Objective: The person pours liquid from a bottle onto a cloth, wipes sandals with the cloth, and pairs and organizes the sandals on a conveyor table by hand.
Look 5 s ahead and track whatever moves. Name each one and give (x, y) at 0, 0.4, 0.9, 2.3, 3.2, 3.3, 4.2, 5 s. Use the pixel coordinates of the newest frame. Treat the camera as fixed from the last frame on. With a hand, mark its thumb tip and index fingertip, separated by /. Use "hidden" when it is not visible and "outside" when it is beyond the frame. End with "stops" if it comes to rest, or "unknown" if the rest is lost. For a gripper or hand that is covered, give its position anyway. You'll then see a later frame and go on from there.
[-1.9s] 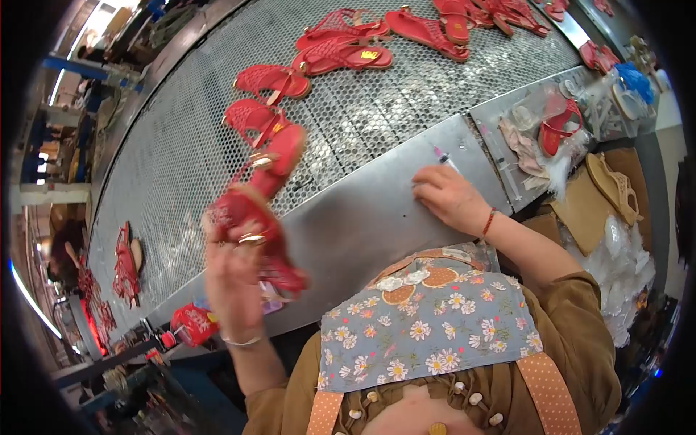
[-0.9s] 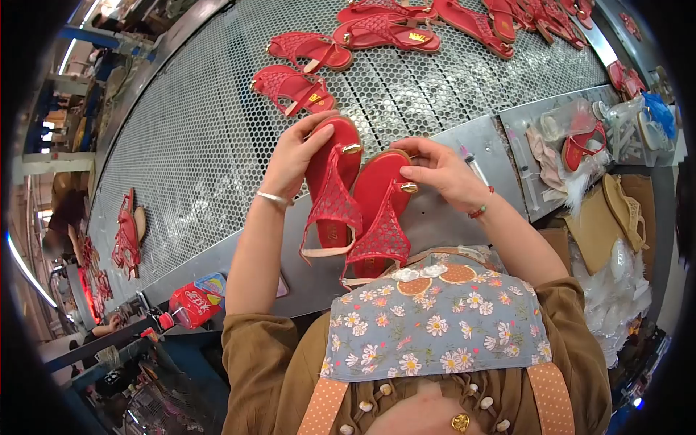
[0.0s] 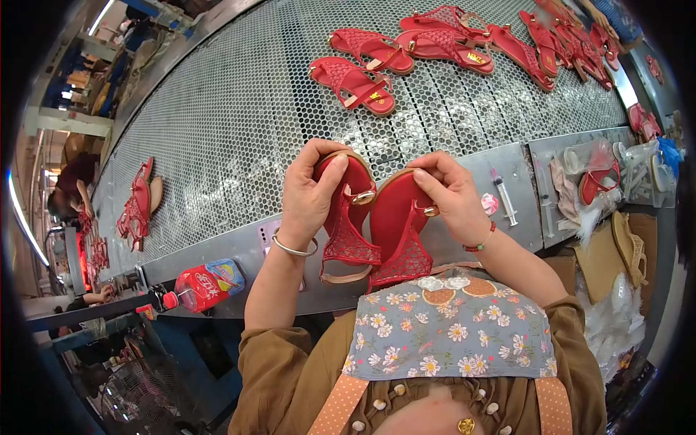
red thong sandal with gold ornament: (346, 215) (333, 220) (324, 230) (331, 231) (295, 101) stops
red thong sandal with gold ornament: (400, 228) (388, 232) (375, 242) (373, 223) (321, 71) stops
red thong sandal with gold ornament: (138, 209) (138, 209) (138, 209) (138, 209) (133, 221) (132, 222) (126, 220) (275, 238)
red thong sandal with gold ornament: hidden hidden hidden hidden hidden hidden (149, 209) (215, 162)
left hand: (344, 157)/(346, 150) (323, 162)/(332, 157) (321, 161)/(329, 168) (315, 194)/(322, 190) (159, 179)/(139, 185) (155, 183)/(134, 190) (131, 170)/(130, 174) (264, 167)/(283, 175)
right hand: (419, 173)/(410, 170) (411, 174)/(387, 175) (394, 186)/(385, 183) (393, 185)/(382, 168) (356, 242)/(355, 240) (358, 240)/(357, 238) (339, 246)/(339, 243) (317, 193)/(311, 186)

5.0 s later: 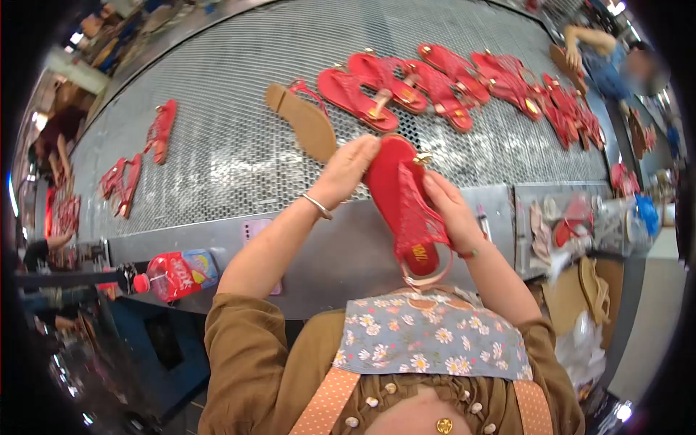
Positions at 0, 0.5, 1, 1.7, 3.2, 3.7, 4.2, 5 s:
red thong sandal with gold ornament: (405, 207) (399, 210) (374, 223) (364, 247) (339, 248) stops
red thong sandal with gold ornament: (302, 120) (298, 148) stops
small pink and white cloth: (498, 235) (498, 235) (498, 235) (428, 242) (539, 245) (529, 234) (524, 230) (519, 224)
clear plastic bottle: (568, 211) (568, 211) (568, 211) (568, 211) (564, 225) (556, 235) (556, 227) (547, 212)
left hand: (376, 141)/(386, 155) (372, 152)/(381, 163) (379, 160)/(380, 161) (384, 246)/(388, 231) (541, 229)/(571, 207) (536, 235)/(571, 219) (540, 218)/(577, 217) (539, 203)/(575, 211)
right hand: (428, 179)/(411, 173) (416, 174)/(398, 153) (397, 215)/(401, 188) (441, 247)/(444, 238) (577, 262)/(578, 255) (569, 254)/(568, 246) (568, 251)/(563, 247) (566, 249)/(560, 246)

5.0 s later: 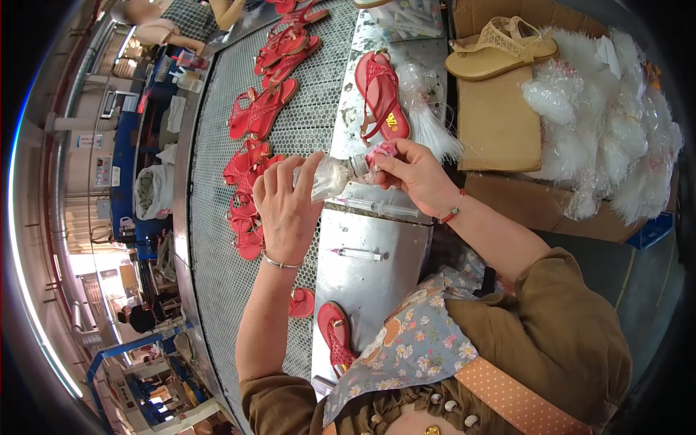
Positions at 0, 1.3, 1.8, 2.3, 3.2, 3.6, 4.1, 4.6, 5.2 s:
red thong sandal with gold ornament: (337, 337) (337, 337) (336, 348) (339, 351) (339, 359) (337, 362) (337, 367) (337, 370) (332, 376)
small pink and white cloth: (381, 156) (344, 237) (323, 313) (329, 328) (324, 331) (332, 342) (315, 342) (317, 352) (313, 345)
clear plastic bottle: (331, 176) (353, 148) stops
left hand: (312, 200)/(318, 154) (299, 267)/(282, 245) (337, 345)/(324, 336) (339, 349)/(331, 341) (339, 356)/(333, 350) (337, 359)/(331, 354) (338, 364)/(332, 359) (338, 367)/(333, 363) (336, 375)/(329, 369)
right hand: (378, 155)/(376, 161) (348, 232)/(345, 231) (327, 318)/(324, 312) (333, 326)/(327, 325) (330, 330)/(324, 330) (334, 342)/(331, 340) (318, 342)/(314, 340) (319, 349)/(314, 350) (314, 346)/(313, 343)

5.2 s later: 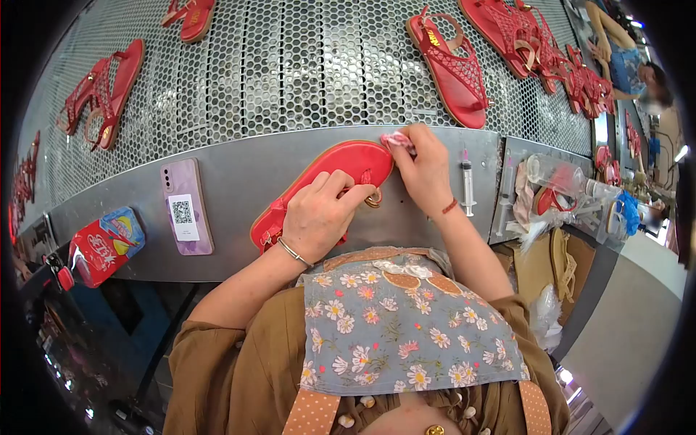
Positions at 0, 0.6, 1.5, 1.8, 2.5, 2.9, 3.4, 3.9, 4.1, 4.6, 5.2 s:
red thong sandal with gold ornament: (323, 189) (303, 193) (292, 183) (310, 175) (304, 170) (308, 161) outside stops
red thong sandal with gold ornament: (194, 17) (194, 17) (194, 17) (194, 17) (194, 17) (194, 17) outside (159, 37) (159, 37) (198, 22) (194, 199)
red thong sandal with gold ornament: (117, 94) (117, 94) (117, 94) (117, 94) (117, 94) (117, 94) (117, 94) (117, 94) (121, 63) (166, 60) (181, 136)
small pink and white cloth: (396, 140) (411, 176) (371, 181) (361, 180) (361, 180) (361, 180) (361, 180) (334, 186) (324, 189) (307, 190) (298, 189)
left hand: (347, 203)/(368, 191) (325, 198)/(342, 185) (311, 188)/(328, 176) (310, 192)/(329, 175) (308, 209)/(327, 185) (279, 212)/(290, 179) outside (129, 56)/(114, 32) (131, 71)/(106, 48) (170, 33)/(176, 5) (117, 182)/(130, 146)
right hand: (396, 144)/(400, 140) (419, 184)/(414, 173) (379, 188)/(371, 169) (388, 150)/(379, 140) (338, 115)/(340, 131) (355, 97)/(350, 107) (421, 79)/(399, 80) (348, 186)/(348, 175) (336, 186)/(337, 176) (316, 198)/(317, 186) (325, 59)/(317, 54)

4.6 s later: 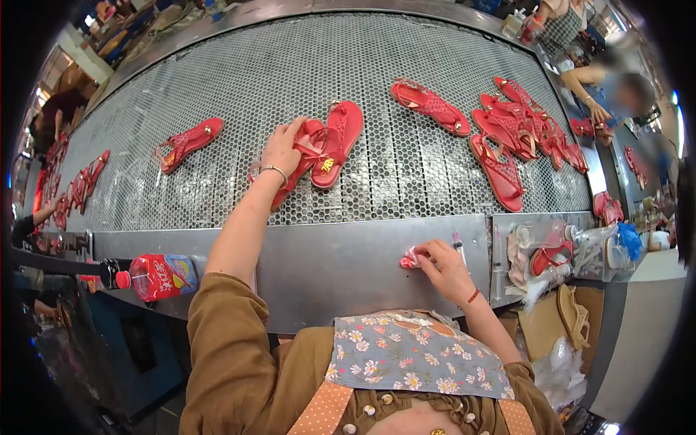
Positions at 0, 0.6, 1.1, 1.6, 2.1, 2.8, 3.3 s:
red thong sandal with gold ornament: (336, 142) (389, 242) (362, 252) (340, 265) (332, 276) (323, 260) (318, 254)
red thong sandal with gold ornament: (294, 161) (353, 215) (316, 243) (311, 256) (304, 257) (305, 243) (301, 238)
left hand: (300, 141)/(304, 120) (316, 231)/(328, 212) (329, 293)/(318, 248) (284, 203)/(287, 192) (289, 210)/(300, 205) (293, 279)/(307, 239) (311, 281)/(309, 248)
right hand: (421, 259)/(420, 253) (432, 181)/(418, 176) (382, 205)/(371, 189) (384, 210)/(372, 201) (364, 234)/(350, 225) (355, 214)/(343, 206) (344, 206)/(338, 196)

